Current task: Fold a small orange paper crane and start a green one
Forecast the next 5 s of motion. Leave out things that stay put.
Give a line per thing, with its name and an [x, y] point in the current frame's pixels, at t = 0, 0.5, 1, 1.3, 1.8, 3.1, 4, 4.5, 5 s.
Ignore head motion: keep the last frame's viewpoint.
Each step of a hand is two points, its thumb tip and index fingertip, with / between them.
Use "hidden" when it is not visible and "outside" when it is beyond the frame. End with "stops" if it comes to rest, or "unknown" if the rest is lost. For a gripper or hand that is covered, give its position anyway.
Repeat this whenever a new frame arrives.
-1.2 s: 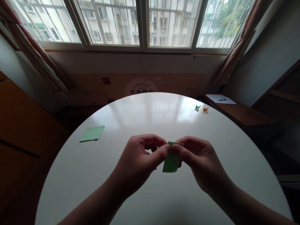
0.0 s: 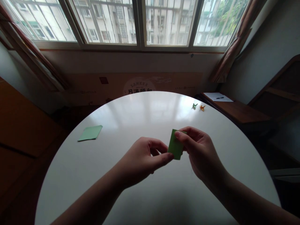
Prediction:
folded green paper: [176, 144] [171, 138] [171, 139] [171, 139] [170, 139] [166, 154] [164, 147] [164, 142] [161, 153]
left hand: [174, 159]/[174, 160] [161, 136]/[161, 138] [160, 137]/[159, 139] [159, 135]/[157, 138] [160, 136]/[158, 139] [163, 143]/[164, 146] [161, 137]/[159, 142] [163, 140]/[160, 140] [162, 146]/[163, 149]
right hand: [175, 133]/[176, 139] [181, 135]/[182, 139] [182, 135]/[184, 142] [182, 136]/[183, 142] [181, 135]/[183, 141] [162, 153]/[165, 156] [164, 143]/[166, 150] [167, 138]/[167, 146] [163, 143]/[165, 146]

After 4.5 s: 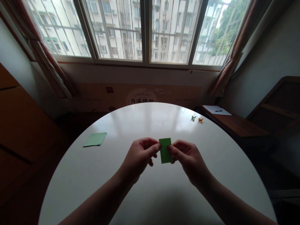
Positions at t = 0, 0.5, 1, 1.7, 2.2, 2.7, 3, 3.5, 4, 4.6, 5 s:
folded green paper: [165, 151] [162, 161] [163, 152] [166, 162] [167, 163] [156, 145] [162, 148] [164, 159] [164, 160] [173, 143] [164, 146]
left hand: [164, 149]/[162, 148] [163, 154]/[163, 157] [162, 148]/[162, 151] [165, 153]/[165, 157] [166, 153]/[165, 157] [155, 137]/[153, 141] [159, 140]/[158, 144] [167, 153]/[164, 154] [164, 159]/[162, 159] [159, 147]/[156, 148] [159, 141]/[157, 144]
right hand: [167, 147]/[168, 155] [164, 151]/[165, 154] [167, 148]/[167, 147] [166, 158]/[167, 159] [169, 159]/[169, 160] [177, 151]/[177, 153] [167, 147]/[167, 148] [164, 151]/[165, 154] [166, 152]/[167, 156] [179, 135]/[178, 140] [170, 143]/[172, 145]

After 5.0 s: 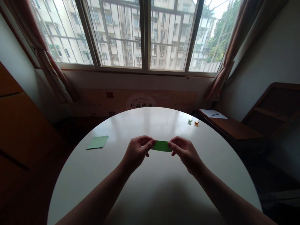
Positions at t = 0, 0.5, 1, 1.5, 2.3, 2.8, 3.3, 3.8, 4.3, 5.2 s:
folded green paper: [162, 146] [165, 163] [165, 165] [155, 143] [161, 160] [168, 146] [159, 143] [162, 147] [160, 155] [159, 143]
left hand: [157, 141]/[156, 145] [164, 153]/[163, 157] [164, 154]/[162, 157] [151, 136]/[149, 140] [159, 159]/[158, 160] [151, 154]/[150, 156] [156, 142]/[157, 149] [163, 151]/[160, 156] [163, 152]/[160, 156] [157, 143]/[158, 139]
right hand: [167, 143]/[169, 146] [165, 158]/[165, 149] [166, 162]/[163, 151] [170, 153]/[167, 144] [162, 156]/[162, 158] [170, 141]/[170, 143] [169, 139]/[165, 145] [163, 147]/[162, 150] [163, 148]/[161, 147] [169, 147]/[167, 135]

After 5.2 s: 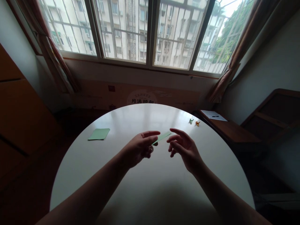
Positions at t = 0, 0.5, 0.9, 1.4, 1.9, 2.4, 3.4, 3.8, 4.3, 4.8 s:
folded green paper: [162, 138] [165, 144] [164, 147] [163, 145] [162, 152] [159, 146] [157, 151] stops
left hand: [160, 137]/[160, 134] [163, 135]/[164, 144] [169, 145]/[166, 150] [158, 133]/[160, 144] [163, 148]/[158, 152] [162, 142]/[158, 146] [161, 146]/[158, 148] [160, 145]/[158, 148] [161, 143]/[160, 147] [162, 143]/[159, 146]
right hand: [171, 143]/[170, 131] [169, 144]/[169, 145] [167, 144]/[166, 150] [170, 140]/[168, 145] [165, 149]/[162, 148] [164, 145]/[166, 143] [161, 153]/[160, 151] [163, 150]/[162, 147] stops

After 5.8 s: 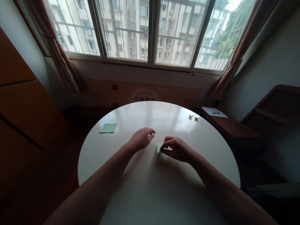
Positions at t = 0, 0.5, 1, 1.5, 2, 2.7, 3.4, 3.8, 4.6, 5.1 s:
folded green paper: [160, 148] [162, 170] [163, 172] [162, 173] [162, 173] [162, 175] [163, 177] stops
left hand: [156, 137]/[158, 135] [148, 184]/[159, 178] [157, 199]/[169, 184] [159, 197]/[168, 188] [157, 194]/[166, 185] [171, 207]/[170, 188] [175, 208]/[171, 186] [172, 210]/[173, 189] [173, 208]/[174, 189] [172, 206]/[174, 189]
right hand: [163, 152]/[160, 153] [165, 177]/[164, 181] [169, 180]/[164, 181] [167, 178]/[166, 180] [165, 175]/[165, 176] [166, 176]/[168, 179] [167, 175]/[170, 179] stops

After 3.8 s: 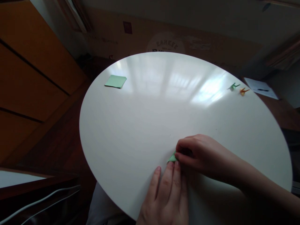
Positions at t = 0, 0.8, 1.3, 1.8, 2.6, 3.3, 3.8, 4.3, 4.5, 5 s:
left hand: [180, 198]/[185, 174] [182, 199]/[186, 174] [182, 197]/[186, 174] [182, 195]/[187, 173] [182, 191]/[186, 172] [182, 190]/[186, 173] [182, 191]/[186, 173] [181, 191]/[186, 173] [182, 191]/[187, 173] [183, 189]/[186, 172]
right hand: [179, 155]/[184, 161] [177, 155]/[183, 161] [178, 155]/[183, 162] [178, 155]/[183, 161] [178, 155]/[184, 161] [178, 155]/[185, 161] [182, 154]/[181, 158] [184, 157]/[180, 159] [185, 158]/[181, 161] [183, 161]/[176, 163]

